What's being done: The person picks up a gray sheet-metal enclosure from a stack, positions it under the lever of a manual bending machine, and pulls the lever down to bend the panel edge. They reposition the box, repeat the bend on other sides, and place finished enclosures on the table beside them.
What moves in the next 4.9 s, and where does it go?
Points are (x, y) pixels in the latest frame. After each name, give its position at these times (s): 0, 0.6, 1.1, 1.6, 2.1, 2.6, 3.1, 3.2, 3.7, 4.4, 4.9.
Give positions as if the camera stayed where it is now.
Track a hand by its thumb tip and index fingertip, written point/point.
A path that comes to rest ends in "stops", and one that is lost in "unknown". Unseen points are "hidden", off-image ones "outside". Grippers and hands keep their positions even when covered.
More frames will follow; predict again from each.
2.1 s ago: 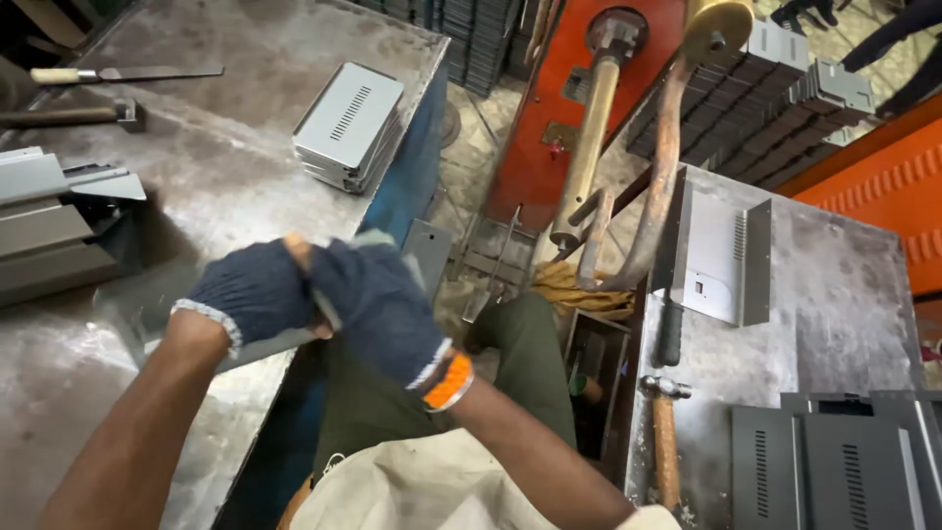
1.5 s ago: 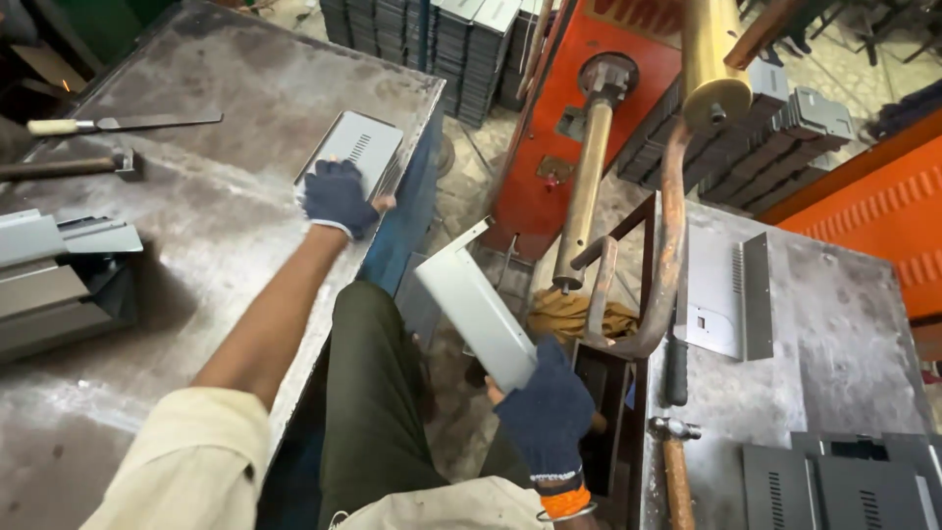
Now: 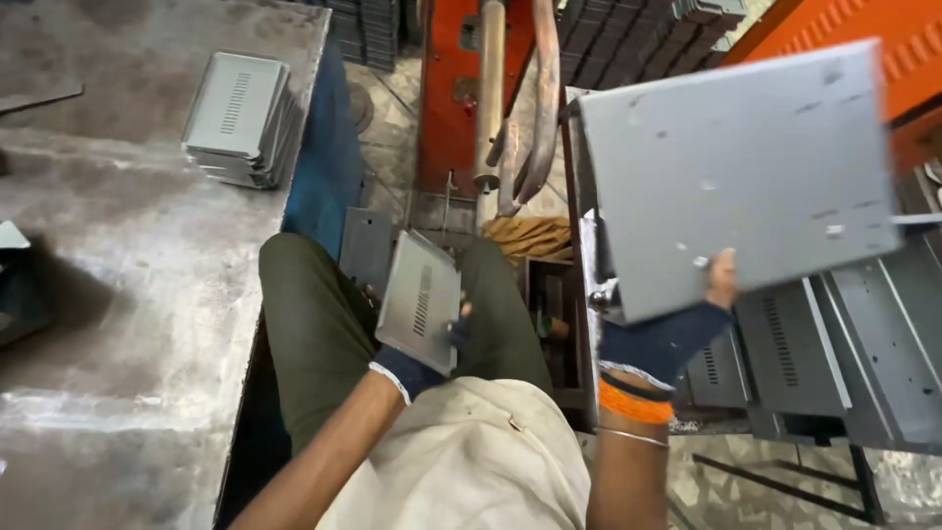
gray sheet-metal enclosure body: (736, 177) (594, 196) (575, 217) (582, 204) (596, 159) (595, 144) (597, 138) (597, 139) (605, 151) (574, 123) (569, 126)
gray vented end panel: (421, 302) (416, 217) (458, 251) (462, 222) (478, 181) (481, 169) (484, 164) (484, 167) (482, 169) (474, 176) (470, 183)
left hand: (378, 255)/(392, 245) (449, 258)/(450, 236) (447, 251)/(454, 255) (464, 241)/(446, 221) (522, 283)/(464, 165) (521, 249)/(468, 143) (514, 255)/(471, 146) (513, 257)/(469, 145) (509, 258)/(468, 164) (456, 118)/(452, 101) (455, 137)/(445, 110)
right hand: (743, 245)/(716, 236) (588, 239)/(582, 245) (532, 281)/(548, 265) (529, 275)/(539, 246) (565, 230)/(559, 218) (567, 215)/(572, 206) (568, 205)/(555, 207) (566, 205)/(550, 220) (573, 212)/(577, 201) (561, 193)/(556, 180) (562, 205)/(557, 194)

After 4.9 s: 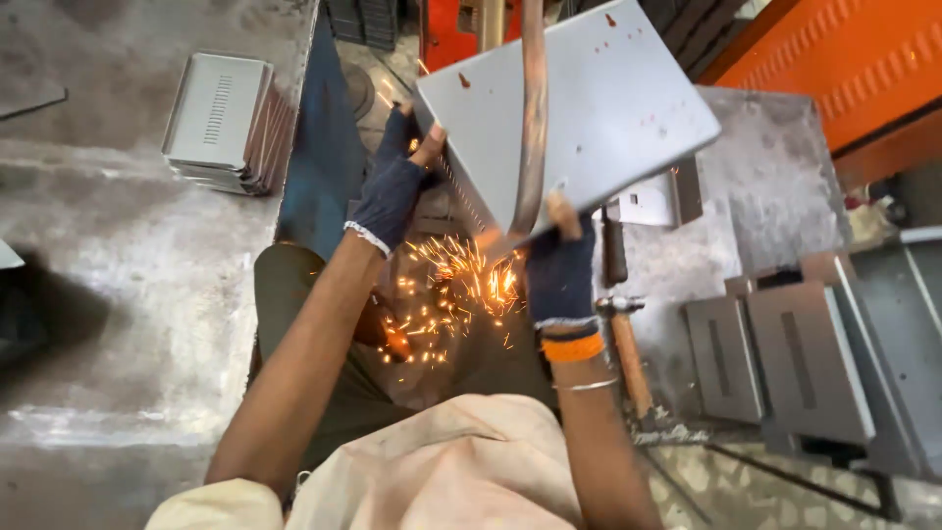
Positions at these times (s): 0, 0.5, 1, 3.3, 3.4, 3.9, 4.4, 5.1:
gray sheet-metal enclosure body: (567, 118) (581, 159) (580, 160) (575, 124) (583, 123) (535, 110) (537, 118) (567, 208)
gray vented end panel: (459, 180) (525, 264) (548, 271) (557, 253) (558, 252) (506, 237) (500, 233) (494, 273)
ball-peen hammer with wooden handle: (629, 353) hidden hidden hidden hidden hidden hidden (652, 371)
left hand: (440, 133)/(429, 99) (453, 193)/(474, 147) (472, 206)/(498, 185) (516, 242)/(473, 175) (509, 244)/(469, 175) (452, 232)/(422, 176) (460, 213)/(432, 159) (519, 248)/(482, 209)
right hand: (559, 207)/(553, 193) (634, 237)/(625, 221) (644, 219)/(628, 209) (640, 182)/(627, 187) (640, 200)/(621, 204) (595, 196)/(578, 188) (586, 206)/(564, 195) (598, 291)/(653, 283)

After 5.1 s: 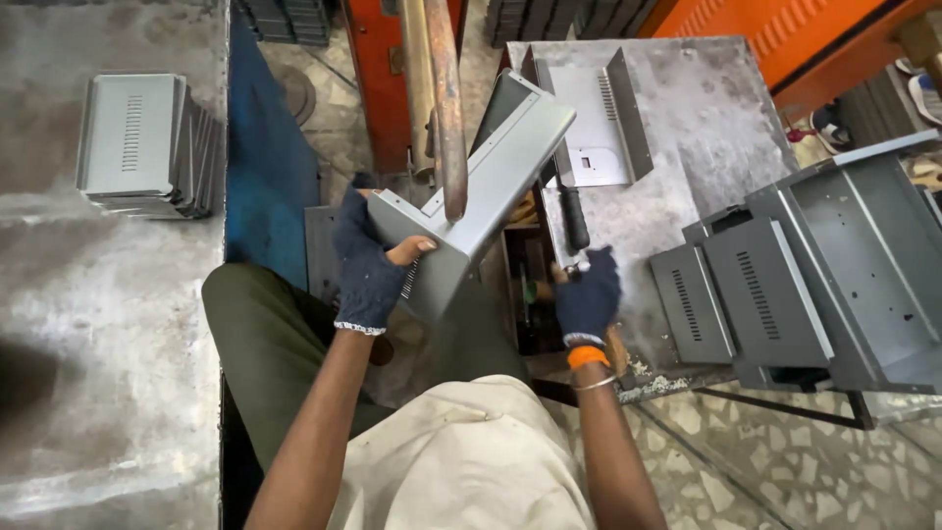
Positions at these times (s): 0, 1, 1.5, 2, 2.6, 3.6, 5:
gray sheet-metal enclosure body: (478, 184) (465, 217) (456, 211) (480, 186) (459, 169) (446, 165) (542, 190)
gray vented end panel: (417, 262) (423, 281) (420, 276) (410, 229) (406, 210) (398, 224) (420, 212)
ball-peen hammer with wooden handle: (611, 336) (532, 305) (531, 270) (580, 288) (560, 299) (583, 291) (563, 319)
left hand: (437, 232)/(394, 199) (407, 235)/(401, 262) (400, 243)/(402, 274) (382, 191)/(415, 227) (377, 178)/(409, 207) (377, 209)/(388, 223) (434, 224)/(416, 151)
right hand: (546, 265)/(599, 249) (529, 274)/(516, 294) (511, 255)/(519, 247) (546, 287)/(560, 270) (539, 285)/(556, 281) (576, 295)/(600, 257) (487, 147)/(518, 184)

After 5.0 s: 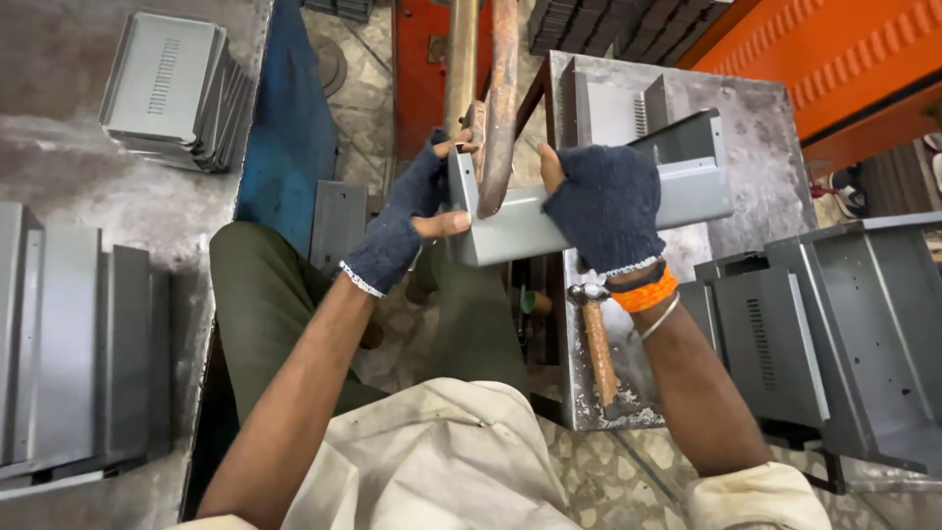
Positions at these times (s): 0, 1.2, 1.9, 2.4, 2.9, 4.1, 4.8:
gray sheet-metal enclosure body: (589, 203) (593, 205) (585, 223) (582, 167) (586, 184) (411, 269) (341, 136)
gray vented end panel: (461, 206) (463, 214) (458, 227) (453, 182) (462, 203) (508, 301) (491, 212)
left hand: (475, 220)/(467, 143) (479, 220)/(462, 152) (473, 233)/(459, 155) (473, 179)/(461, 116) (433, 154)/(475, 156) (439, 227)/(427, 258) (435, 166)/(426, 146)
right hand: (541, 151)/(563, 193) (543, 159)/(567, 198) (535, 177)/(554, 199) (529, 124)/(548, 143) (533, 144)/(549, 163) (590, 265)/(601, 240) (474, 228)/(498, 165)

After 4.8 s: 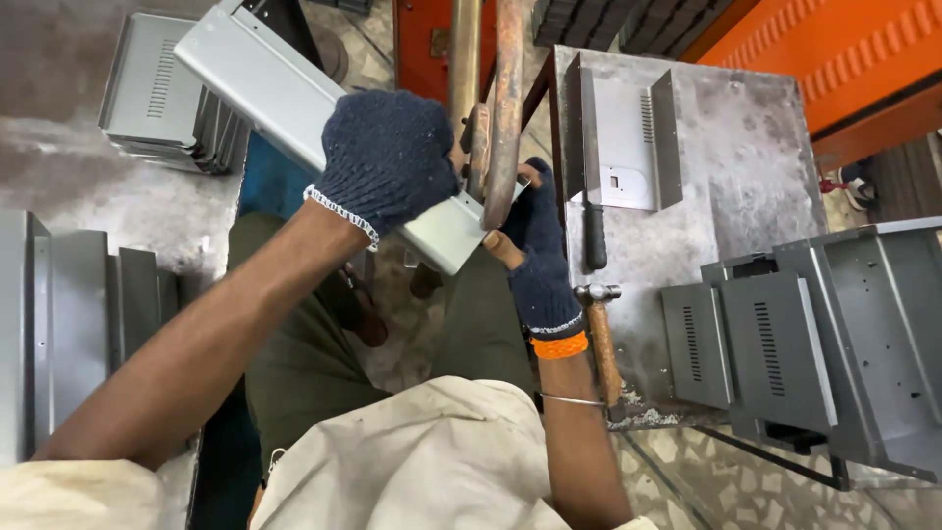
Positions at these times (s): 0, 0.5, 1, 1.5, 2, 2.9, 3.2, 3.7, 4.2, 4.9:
gray sheet-metal enclosure body: (341, 140) (346, 137) (348, 140) (363, 128) (373, 125) (363, 260) (378, 278) (392, 285) (386, 287) (535, 390)
gray vented end panel: (497, 218) (500, 220) (498, 220) (499, 203) (510, 206) (488, 247) (486, 233) (493, 234) (489, 237) (581, 363)
ball-peen hammer with wooden handle: (601, 339) (601, 339) (601, 339) (601, 339) (601, 339) (608, 311) (591, 332) (565, 385) (575, 323) (604, 324)
left hand: (439, 170)/(430, 148) (451, 157)/(438, 143) (450, 163)/(436, 153) (470, 125)/(445, 124) (474, 133)/(450, 123) (450, 226)/(430, 252) (445, 229)/(433, 256) (460, 229)/(452, 254) (457, 232)/(448, 252) (634, 374)/(582, 416)
right hand: (480, 236)/(505, 170) (478, 234)/(509, 178) (482, 244)/(509, 178) (542, 186)/(528, 139) (569, 178)/(517, 144) (577, 316)/(621, 306) (602, 313)/(596, 307) (573, 368)/(561, 379) (566, 342)/(582, 312) (678, 314)/(635, 311)

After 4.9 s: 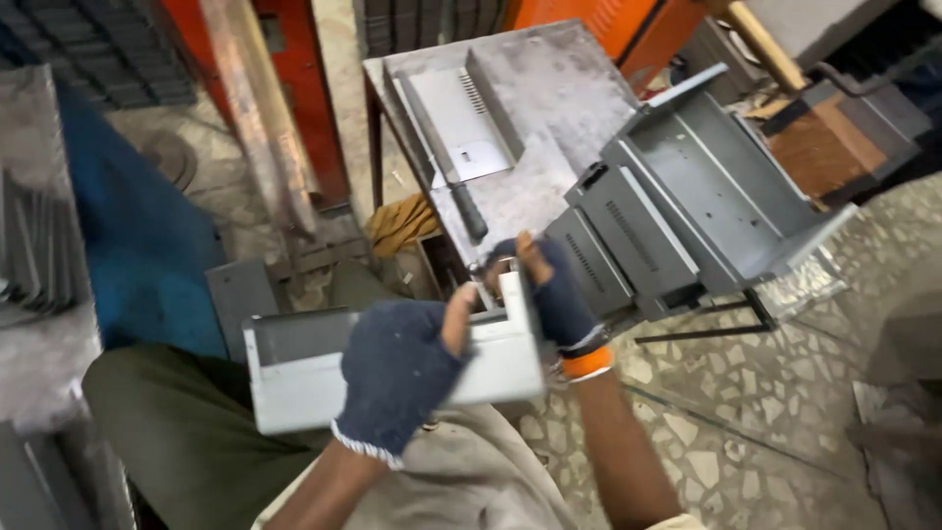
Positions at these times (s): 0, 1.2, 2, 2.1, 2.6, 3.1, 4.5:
gray sheet-metal enclosure body: (395, 361) (701, 181) (701, 181) (701, 181) (701, 181) (701, 181) hidden
gray vented end panel: (523, 327) (669, 205) (669, 205) (669, 205) (669, 205) (669, 205) hidden
ball-peen hammer with wooden handle: (493, 280) (516, 301) stops
left hand: (468, 303)/(454, 363) (524, 296)/(524, 291) outside outside outside outside outside
right hand: (525, 238)/(494, 254) (575, 198)/(600, 165) (151, 393)/(149, 381) (154, 397)/(153, 386) (154, 411)/(152, 399) outside unknown

